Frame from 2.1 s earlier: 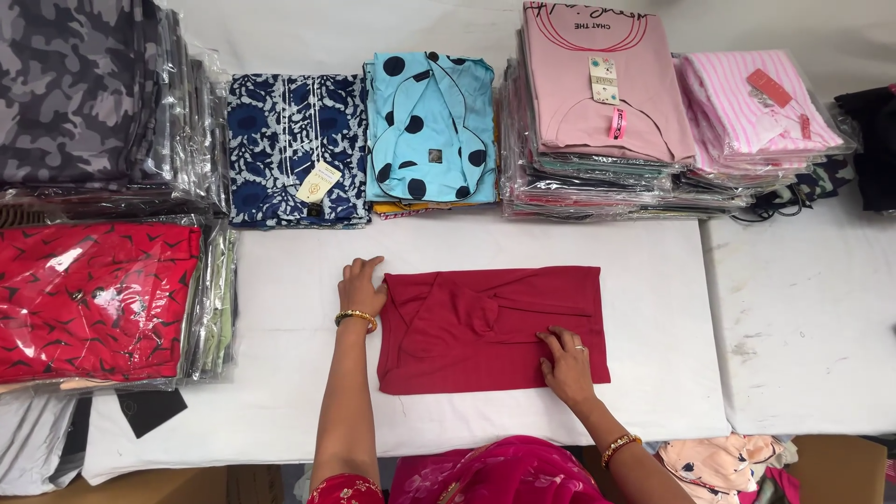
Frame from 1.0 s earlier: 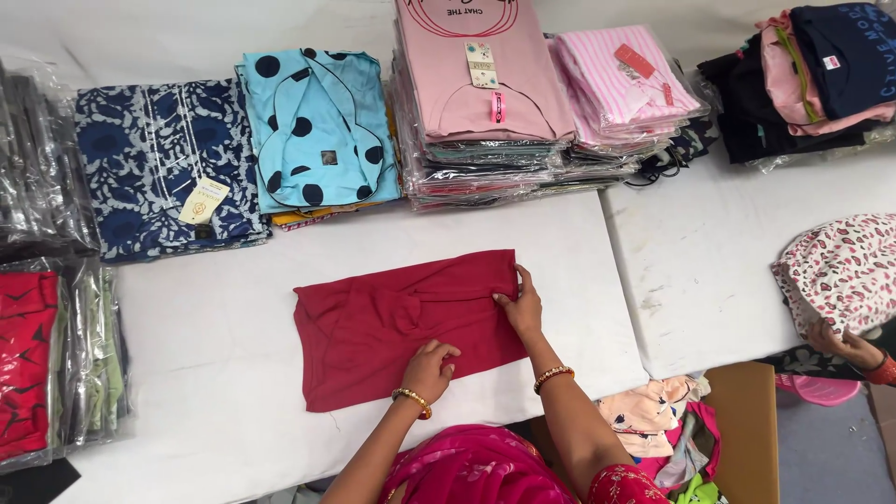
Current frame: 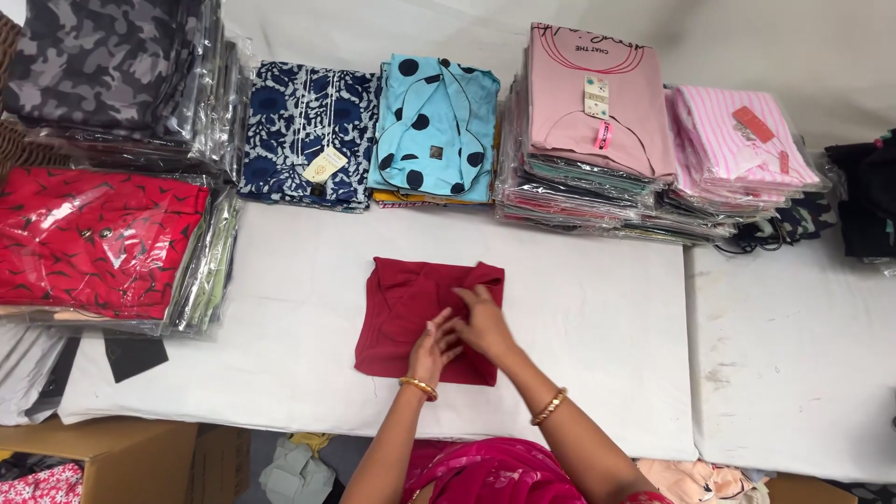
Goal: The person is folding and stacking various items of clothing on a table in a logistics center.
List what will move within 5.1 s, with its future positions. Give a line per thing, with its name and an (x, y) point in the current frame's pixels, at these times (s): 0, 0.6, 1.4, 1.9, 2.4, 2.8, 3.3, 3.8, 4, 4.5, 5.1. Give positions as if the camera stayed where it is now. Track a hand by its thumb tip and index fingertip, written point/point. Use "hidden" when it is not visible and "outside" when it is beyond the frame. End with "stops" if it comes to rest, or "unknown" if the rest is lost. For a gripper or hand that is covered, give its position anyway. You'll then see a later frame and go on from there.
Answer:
dark red T-shirt: (427, 319) (408, 318) (399, 313) (400, 314) (419, 293) (420, 309) (425, 322) (422, 314) (414, 311) (418, 313) (422, 303)
left hand: (433, 323)/(451, 313) (406, 332)/(391, 312) (380, 355)/(368, 338) (380, 350)/(348, 328) (384, 349)/(386, 330) (390, 409)/(408, 378) (365, 309)/(358, 297) (365, 297)/(355, 280) (366, 315)/(361, 295) (408, 389)/(407, 370) (423, 312)/(419, 280)
right hand: (455, 325)/(455, 288) (408, 289)/(396, 267) (389, 256)/(385, 252) (397, 267)/(382, 250) (501, 281)/(495, 278) (523, 361)/(510, 363) (463, 276)/(467, 259) (456, 262)/(461, 251) (460, 288)/(468, 268) (488, 336)/(493, 317) (429, 302)/(428, 267)

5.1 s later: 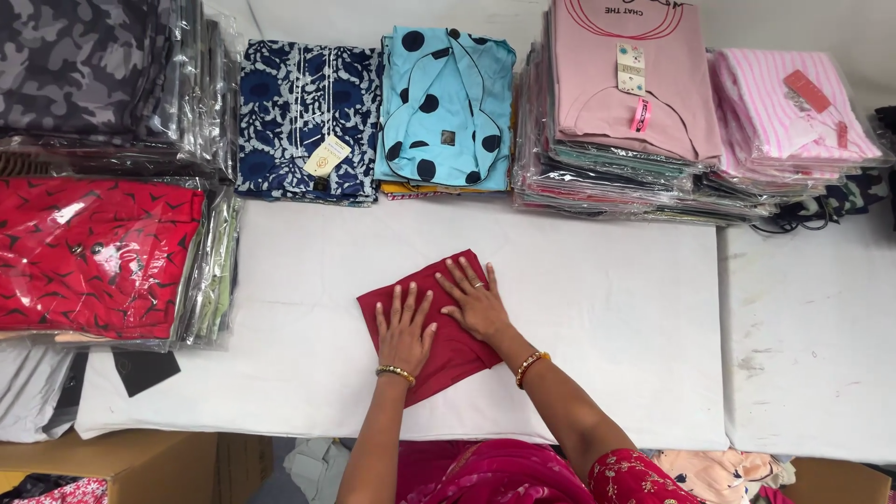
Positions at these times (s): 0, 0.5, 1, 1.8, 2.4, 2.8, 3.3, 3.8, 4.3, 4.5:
dark red T-shirt: (431, 325) (431, 325) (431, 325) (429, 320) (420, 327) (419, 329) (423, 325) (427, 337) (450, 305) (449, 318)
left hand: (432, 322)/(426, 290) (444, 323)/(435, 290) (418, 363)/(404, 330) (416, 412)/(419, 380) (389, 355)/(371, 356) (375, 354)/(375, 352) (395, 360)/(394, 347) (379, 347)/(381, 328) (401, 338)/(401, 312) (408, 351)/(404, 342)
right hand: (438, 312)/(436, 275) (445, 299)/(446, 263) (492, 344)/(481, 313) (504, 359)/(496, 347) (476, 341)/(481, 323) (468, 337)/(472, 330) (469, 331)/(467, 321) (475, 336)/(468, 322) (501, 330)/(500, 314) (501, 343)/(499, 332)

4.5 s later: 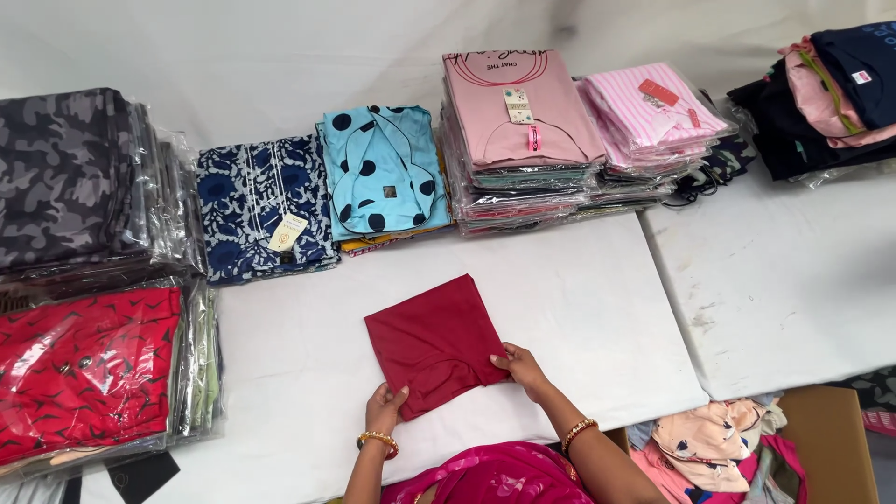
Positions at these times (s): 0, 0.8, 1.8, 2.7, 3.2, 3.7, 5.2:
dark red T-shirt: (437, 343) (444, 346) (461, 372) (383, 361) (334, 241) (333, 202) (354, 161)
left hand: (409, 386)/(404, 380) (410, 392)/(400, 372) (400, 394)/(398, 370) (342, 388)/(339, 364) (295, 252)/(296, 229) (292, 201)/(303, 183) (330, 193)/(330, 171)
right hand: (490, 355)/(487, 347) (499, 335)/(489, 342) (511, 356)/(492, 344) (439, 329)/(424, 317) (394, 235)/(387, 221) (398, 194)/(393, 185) (405, 180)/(408, 166)

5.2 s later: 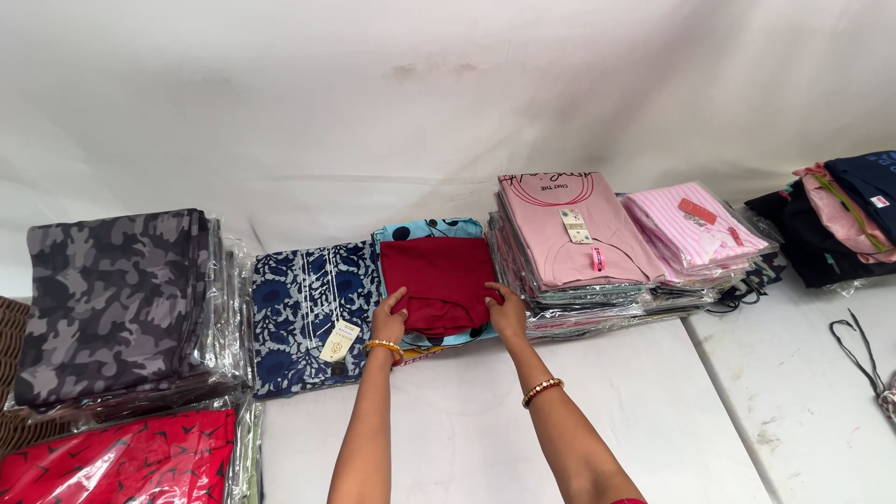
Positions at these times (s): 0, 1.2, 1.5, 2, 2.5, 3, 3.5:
dark red T-shirt: (440, 284) (632, 207) (592, 254) (595, 274) (614, 282) stops
left hand: (406, 310)/(406, 287) (557, 242)/(550, 204) (524, 278)/(519, 248) (519, 297)/(514, 271) (571, 285)/(561, 253) (572, 290)/(561, 255) (555, 306)/(535, 272)
right hand: (485, 298)/(486, 283) (689, 241)/(686, 230) (640, 275)/(637, 267) (639, 297)/(635, 288) (575, 288)/(573, 256) (574, 287)/(574, 253) (595, 286)/(596, 261)

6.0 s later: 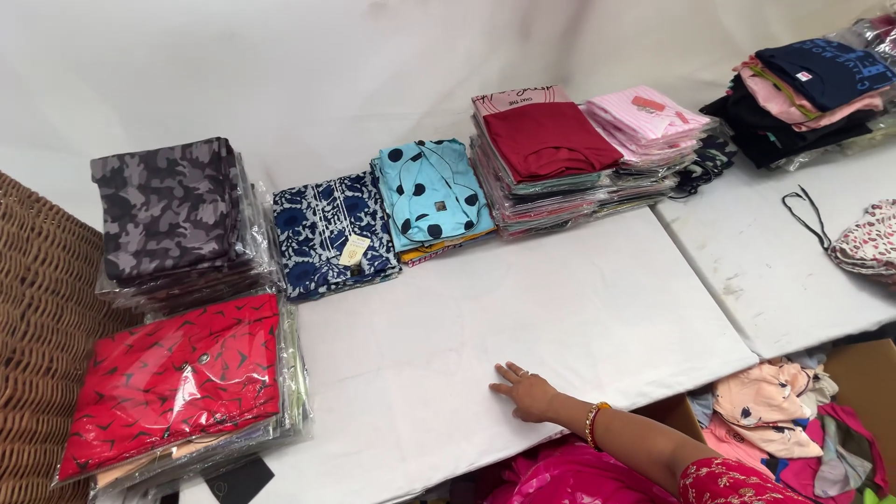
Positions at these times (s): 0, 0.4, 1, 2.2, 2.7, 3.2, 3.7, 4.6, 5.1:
light pink dotted drawstring pants: hidden hidden (511, 367) (612, 334) (554, 353) (543, 356) (552, 330) (561, 338) (543, 342)
red and white floral garment: hidden hidden (396, 465) hidden hidden hidden hidden hidden (349, 420)
right hand: (521, 416)/(492, 384) (526, 405)/(502, 381) (574, 301)/(539, 300) (596, 360)/(584, 356) (571, 308)/(572, 292) (566, 316)/(573, 311) (577, 285)/(581, 285) (640, 278)/(645, 275) (613, 328)/(603, 312)

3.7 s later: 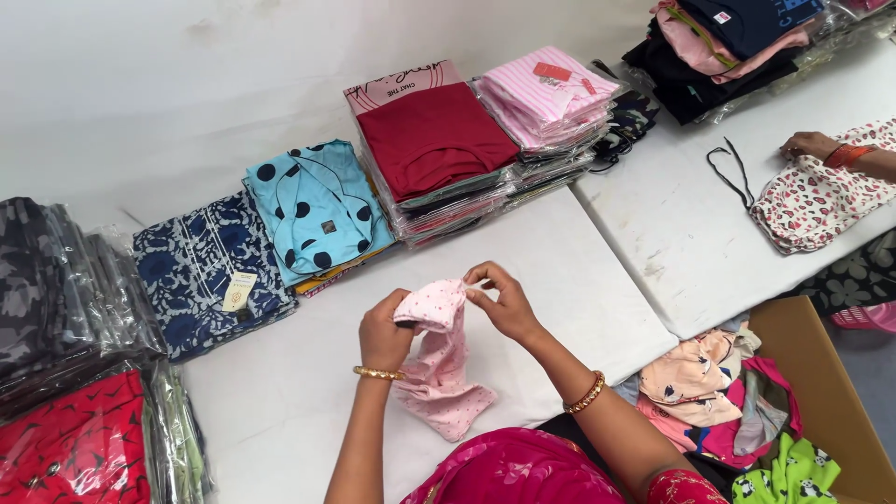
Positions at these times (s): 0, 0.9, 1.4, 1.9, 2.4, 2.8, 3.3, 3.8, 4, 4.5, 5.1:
light pink dotted drawstring pants: (440, 357) (428, 392) (453, 345) (448, 355) (472, 333) (477, 297) (490, 262) (557, 259) (427, 325) stops
left hand: (422, 318)/(416, 302) outside/(369, 497) (352, 388)/(340, 363) (374, 390)/(363, 386) (447, 392)/(432, 354) (346, 333)/(351, 321) (324, 318)/(297, 320) (327, 187)/(327, 194) (286, 250)/(287, 253) (314, 378)/(311, 365) (369, 373)/(355, 361)
right hand: (463, 302)/(469, 299) (545, 267)/(549, 266) (525, 321)/(514, 305) (476, 352)/(464, 339) (481, 306)/(475, 303) (571, 212)/(570, 205) (715, 126)/(719, 139) (783, 271)/(840, 229) (508, 428)/(486, 418) (448, 425)/(433, 416) (444, 372)/(432, 360)

